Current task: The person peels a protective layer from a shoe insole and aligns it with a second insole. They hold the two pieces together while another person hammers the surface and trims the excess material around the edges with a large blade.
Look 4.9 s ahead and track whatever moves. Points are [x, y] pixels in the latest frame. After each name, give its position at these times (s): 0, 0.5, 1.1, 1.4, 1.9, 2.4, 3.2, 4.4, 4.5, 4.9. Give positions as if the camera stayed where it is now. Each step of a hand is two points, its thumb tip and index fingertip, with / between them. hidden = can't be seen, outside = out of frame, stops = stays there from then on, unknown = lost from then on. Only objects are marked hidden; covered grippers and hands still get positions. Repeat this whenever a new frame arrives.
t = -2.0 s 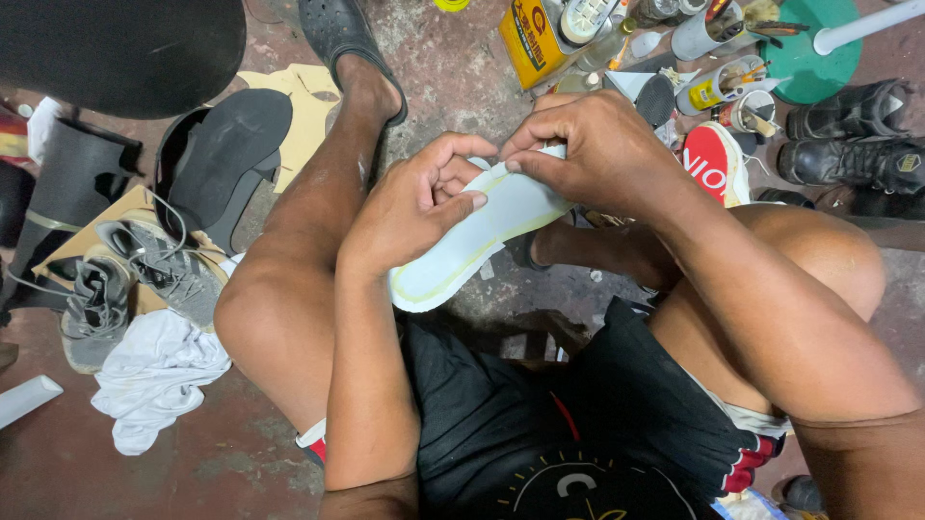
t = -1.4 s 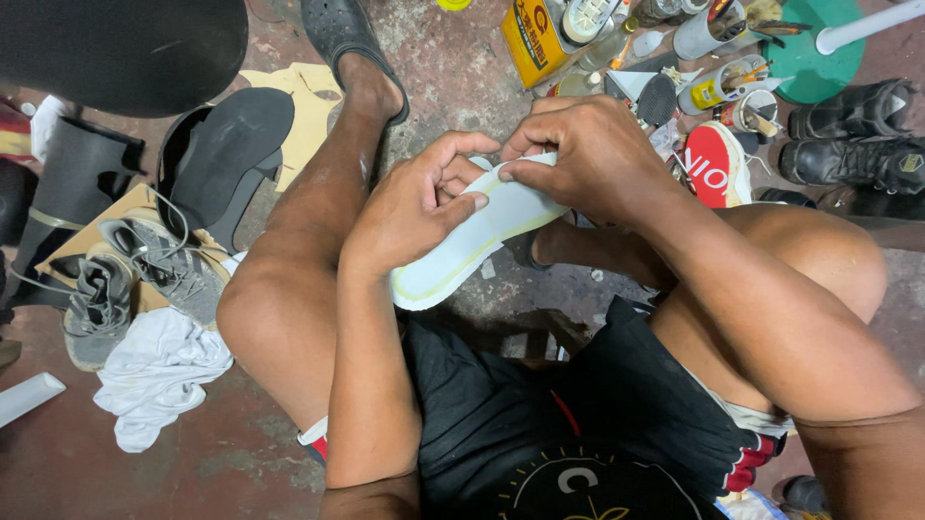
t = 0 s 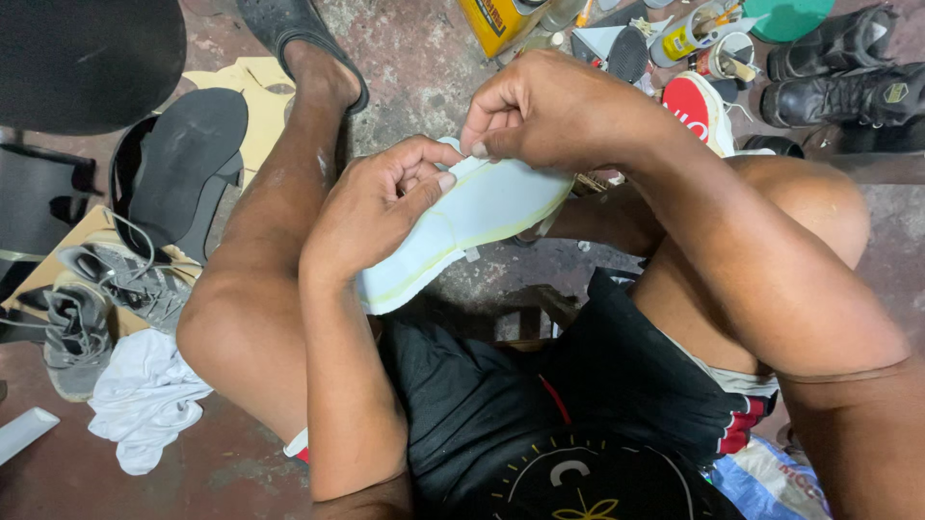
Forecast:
left hand: [446, 185]/[454, 167] [460, 175]/[451, 162] [463, 166]/[451, 155] [466, 160]/[464, 155] [464, 164]/[466, 160] [474, 159]/[475, 150] stops
right hand: [483, 152]/[473, 147] [484, 144]/[469, 136] [491, 136]/[477, 125] [487, 134]/[469, 124] [492, 135]/[482, 127] [496, 135]/[479, 128] [503, 123]/[484, 114] [514, 117]/[497, 104] [522, 109]/[506, 108] [506, 138]/[507, 130]

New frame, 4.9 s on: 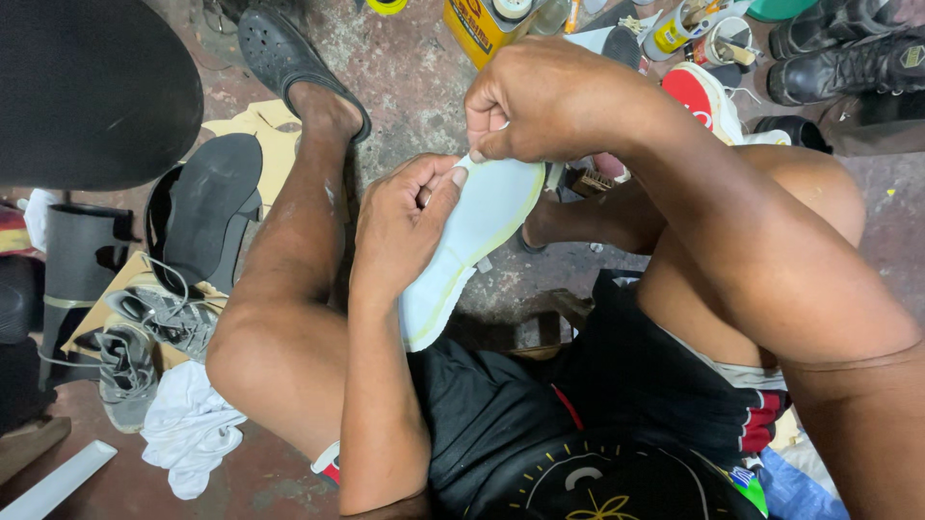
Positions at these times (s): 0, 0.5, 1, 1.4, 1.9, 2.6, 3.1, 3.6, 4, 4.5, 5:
left hand: [460, 176]/[459, 169] [461, 175]/[458, 166] [461, 175]/[457, 168] [463, 168]/[472, 161] [464, 160]/[472, 156] [458, 161]/[461, 153] [452, 154]/[463, 166] [451, 155]/[457, 162] [448, 152]/[455, 160] [447, 154]/[452, 155] [441, 153]/[448, 162]
right hand: [491, 155]/[492, 147] [487, 153]/[489, 149] [501, 140]/[496, 132] [508, 141]/[509, 138] [490, 140]/[491, 135] [481, 144]/[483, 133] [473, 130]/[476, 129] [485, 131]/[496, 128] [483, 132]/[495, 128] [477, 134]/[489, 126] [470, 128]/[490, 134]

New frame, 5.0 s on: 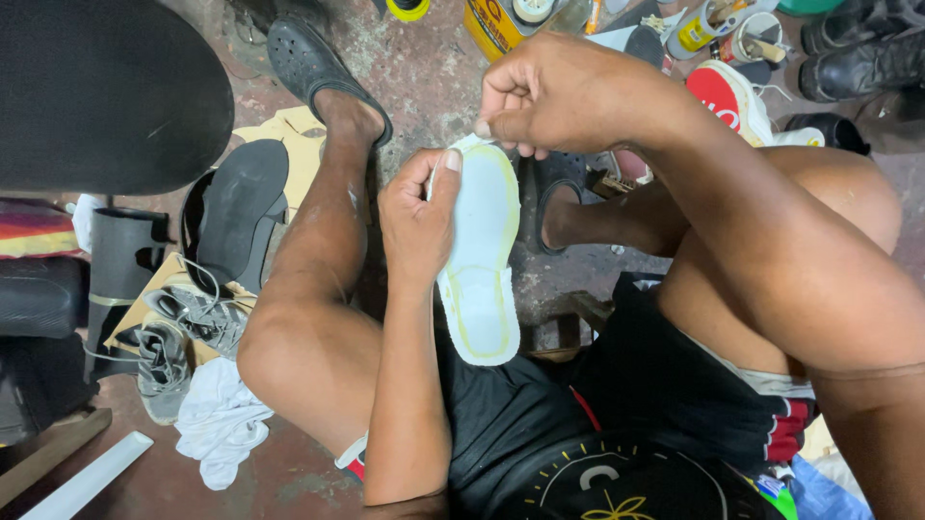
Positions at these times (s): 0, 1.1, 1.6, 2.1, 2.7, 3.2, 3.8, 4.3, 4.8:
right hand: [482, 132]/[501, 137] [483, 133]/[507, 132] [469, 139]/[500, 140] [470, 158]/[498, 161] [468, 149]/[498, 155] [481, 143]/[497, 153] [476, 149]/[493, 157] [472, 150]/[493, 158] [470, 148]/[487, 163]

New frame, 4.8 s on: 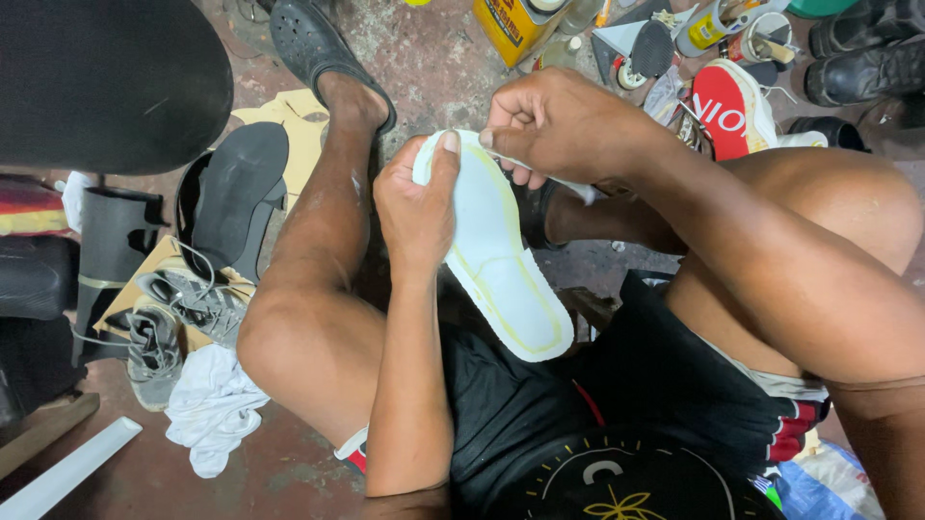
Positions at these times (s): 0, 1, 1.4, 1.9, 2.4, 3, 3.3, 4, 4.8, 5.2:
white insole with glued edge strip: [488, 246] [490, 244] [487, 240] [486, 241] [492, 247] [484, 235] [485, 235] [484, 229] stops
left hand: [450, 138]/[460, 146] [456, 141]/[461, 152] [445, 134]/[453, 146] [442, 135]/[453, 144] [447, 139]/[459, 146] [440, 136]/[444, 139] [439, 136]/[446, 138] [432, 129]/[444, 133] [425, 128]/[437, 133] [424, 124]/[437, 128]
right hand: [485, 138]/[500, 154] [483, 145]/[501, 159] [485, 144]/[500, 160] [484, 144]/[508, 165] [485, 157]/[505, 165] [482, 152]/[500, 169] [483, 151]/[505, 171] [483, 152]/[508, 172] [488, 167]/[501, 181] [494, 166]/[508, 182]

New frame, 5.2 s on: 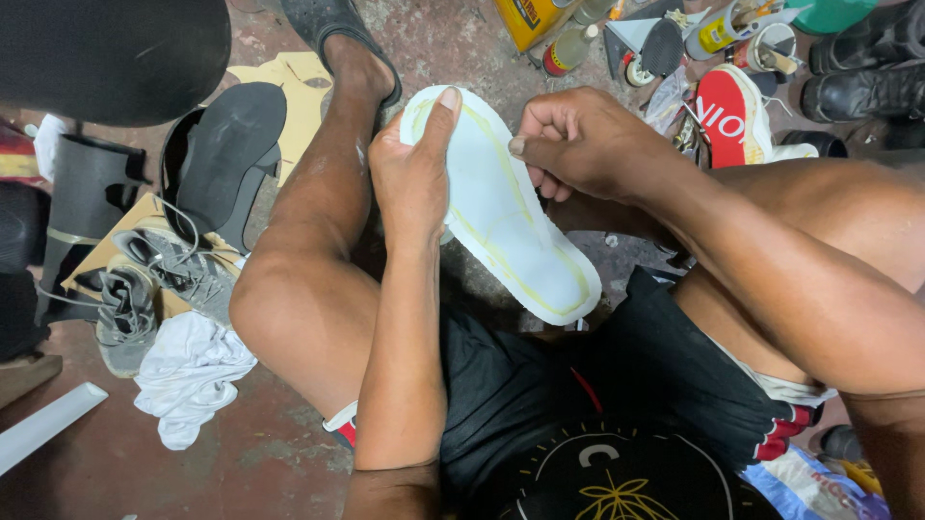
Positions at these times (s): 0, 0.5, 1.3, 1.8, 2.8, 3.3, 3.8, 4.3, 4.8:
white insole with glued edge strip: [496, 208] [494, 211] [478, 196] [479, 194] [465, 155] [456, 142] [452, 140] [450, 144] [456, 148]
left hand: [449, 97]/[458, 103] [446, 100]/[456, 107] [433, 90]/[437, 98] [425, 89]/[432, 98] [459, 141]/[458, 112] [447, 129]/[429, 105] [440, 129]/[425, 101] [441, 134]/[430, 98] [446, 132]/[435, 99]
right hand: [514, 148]/[527, 166] [510, 152]/[516, 163] [522, 155]/[524, 172] [509, 168]/[509, 176] [500, 140]/[508, 156] [497, 137]/[501, 151] [495, 149]/[497, 151] [484, 138]/[496, 146] [478, 121]/[487, 134]

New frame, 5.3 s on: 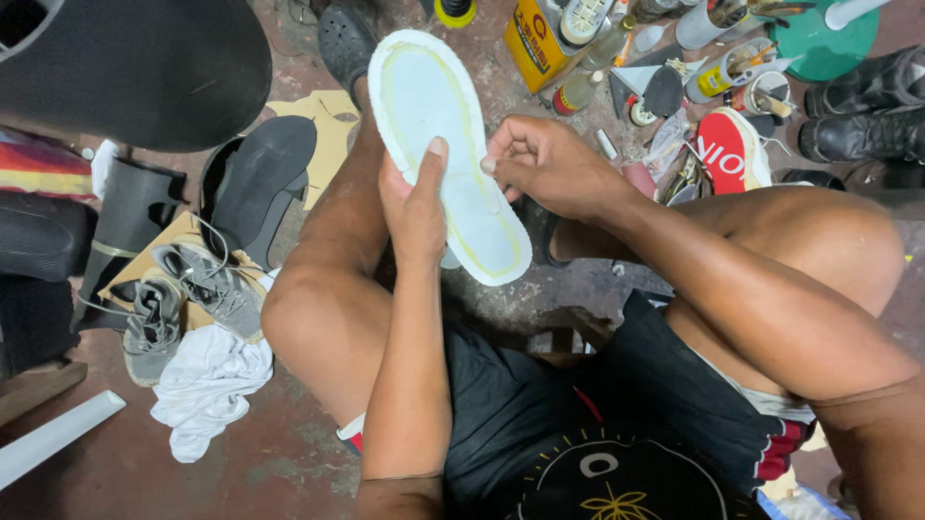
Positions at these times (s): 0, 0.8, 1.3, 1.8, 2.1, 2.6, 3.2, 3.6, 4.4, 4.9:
white insole with glued edge strip: [448, 157] [417, 185] [462, 152] [473, 153] [486, 166] [500, 142] [511, 113] [505, 135] [519, 148] [512, 162]
left hand: [438, 145]/[430, 117] [414, 143]/[442, 149] [447, 169]/[468, 155] [431, 149]/[425, 134] [432, 157]/[438, 139] [469, 162]/[454, 107] [477, 148]/[444, 94] [468, 140]/[473, 133] [485, 150]/[495, 137] [489, 174]/[494, 166]
right hand: [485, 168]/[487, 166] [454, 162]/[448, 126] [490, 125]/[469, 107] [478, 150]/[465, 116] [490, 140]/[474, 112] [522, 96]/[508, 67] [537, 78]/[518, 35] [532, 87]/[505, 55] [533, 85]/[498, 59] [519, 102]/[478, 74]

